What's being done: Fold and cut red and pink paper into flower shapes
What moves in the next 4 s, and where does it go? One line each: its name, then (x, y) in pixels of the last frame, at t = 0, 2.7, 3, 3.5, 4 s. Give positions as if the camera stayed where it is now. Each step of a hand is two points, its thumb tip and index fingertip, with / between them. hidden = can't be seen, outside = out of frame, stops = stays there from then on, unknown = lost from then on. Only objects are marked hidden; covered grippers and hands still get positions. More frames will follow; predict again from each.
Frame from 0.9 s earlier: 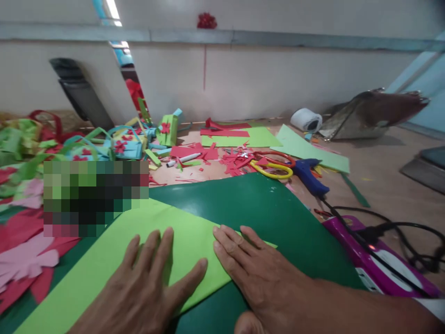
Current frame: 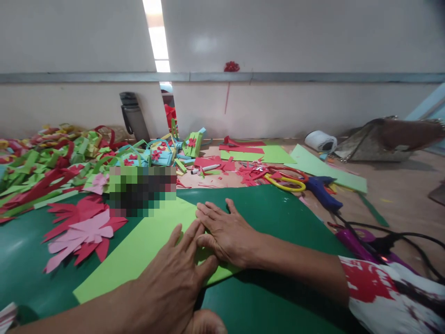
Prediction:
folded light green paper sheet: (161, 243) (202, 229) (204, 226) (205, 231) (205, 231)
left hand: outside/(224, 253) outside/(202, 268) outside/(239, 252) outside/(174, 269) (167, 304)/(150, 284)
right hand: (195, 236)/(194, 212) (295, 258)/(292, 264) (276, 270)/(253, 255) (313, 258)/(283, 247) (312, 251)/(291, 248)

